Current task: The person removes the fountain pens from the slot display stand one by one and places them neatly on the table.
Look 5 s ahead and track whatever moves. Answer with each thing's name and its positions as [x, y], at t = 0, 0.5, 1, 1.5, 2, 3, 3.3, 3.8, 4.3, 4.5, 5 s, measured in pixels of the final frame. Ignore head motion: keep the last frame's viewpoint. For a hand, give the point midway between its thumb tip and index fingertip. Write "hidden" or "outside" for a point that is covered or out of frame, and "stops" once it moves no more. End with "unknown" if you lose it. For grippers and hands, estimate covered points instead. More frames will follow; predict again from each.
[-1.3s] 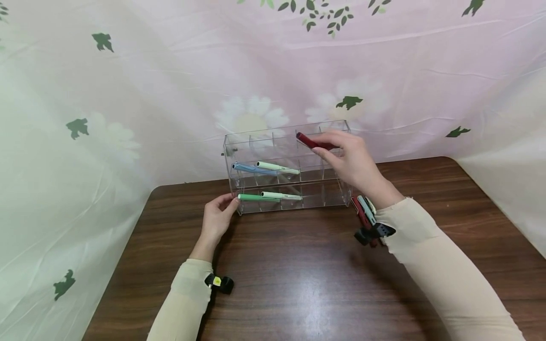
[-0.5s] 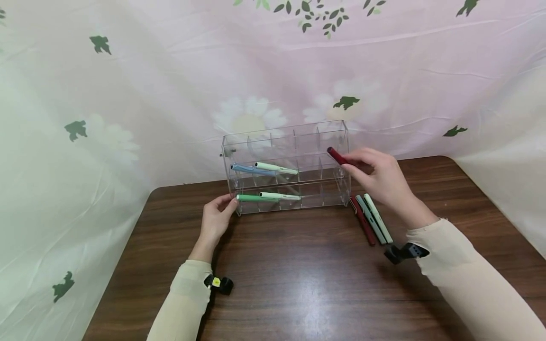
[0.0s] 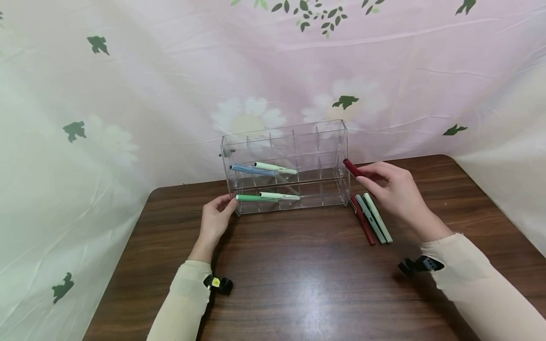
dark red fountain pen: [360, 176] [372, 189] [379, 200] [383, 210] [384, 214] stops
right hand: [364, 176] [377, 188] [384, 194] [387, 202] [387, 206] [385, 200] [374, 196] [354, 192] [333, 189] [325, 189] [308, 190]

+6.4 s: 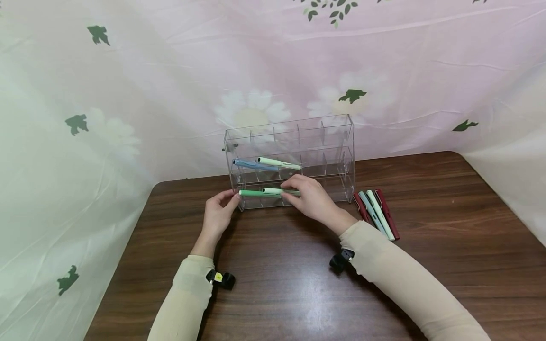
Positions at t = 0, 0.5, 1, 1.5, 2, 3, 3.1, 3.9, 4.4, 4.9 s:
pale mint fountain pen: [282, 191] [281, 191] [281, 191] [280, 181] [287, 173] [320, 173] [325, 174] [356, 180] [373, 183] [383, 191]
right hand: [285, 191] [283, 192] [282, 192] [281, 182] [289, 174] [324, 172] [328, 173] [360, 177] [377, 179] [390, 187]

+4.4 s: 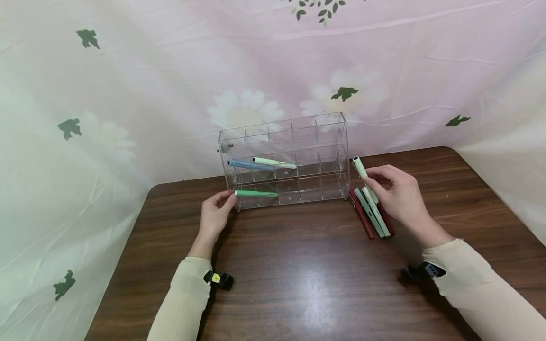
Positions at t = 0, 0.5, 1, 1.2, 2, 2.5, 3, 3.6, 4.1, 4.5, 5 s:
pale mint fountain pen: [366, 180] [377, 188] [385, 198] [388, 202] [391, 208] stops
right hand: [371, 176] [383, 183] [392, 191] [394, 194] [396, 199] [395, 201] [397, 197] [376, 192] [359, 188] [342, 184] [325, 176]

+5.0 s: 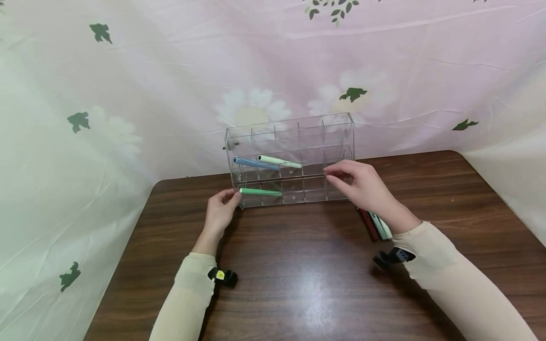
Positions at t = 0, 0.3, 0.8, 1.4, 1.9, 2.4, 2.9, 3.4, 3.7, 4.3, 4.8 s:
pale mint fountain pen: [280, 162] [280, 162] [280, 162] [280, 162] [280, 162] [280, 161] [280, 162] [278, 161] [277, 161] [280, 149] [285, 138]
right hand: [331, 176] [323, 171] [312, 166] [298, 160] [288, 157] [281, 160] [280, 161] [279, 162] [277, 163] [278, 148] [285, 135]

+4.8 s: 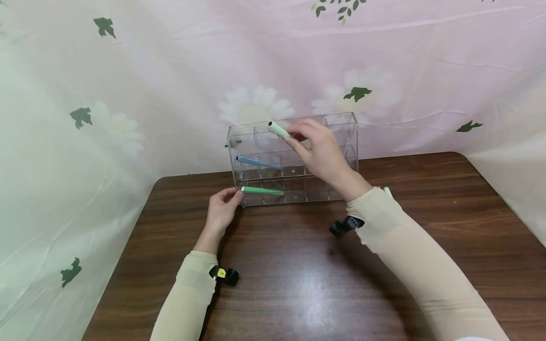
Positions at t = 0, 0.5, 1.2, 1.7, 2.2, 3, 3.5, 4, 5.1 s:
pale mint fountain pen: [288, 136] [308, 138] [333, 147] [348, 155] [363, 166] [385, 184] [397, 196] [406, 207] [407, 212]
right hand: [289, 134] [309, 137] [336, 144] [351, 154] [366, 162] [391, 177] [404, 188] [412, 197] [411, 202]

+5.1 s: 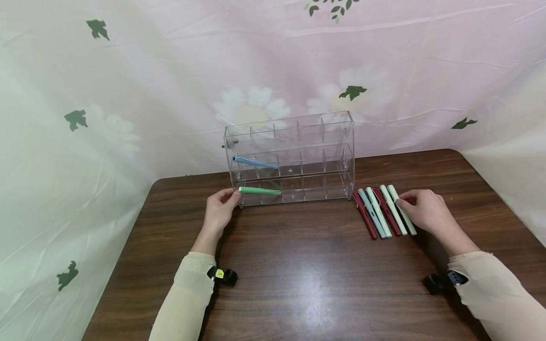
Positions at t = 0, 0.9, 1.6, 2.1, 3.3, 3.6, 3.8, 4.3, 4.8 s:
right hand: [407, 199] [408, 194] [372, 185] [342, 186] [287, 184] [277, 185] [272, 185] [265, 189] [260, 191]

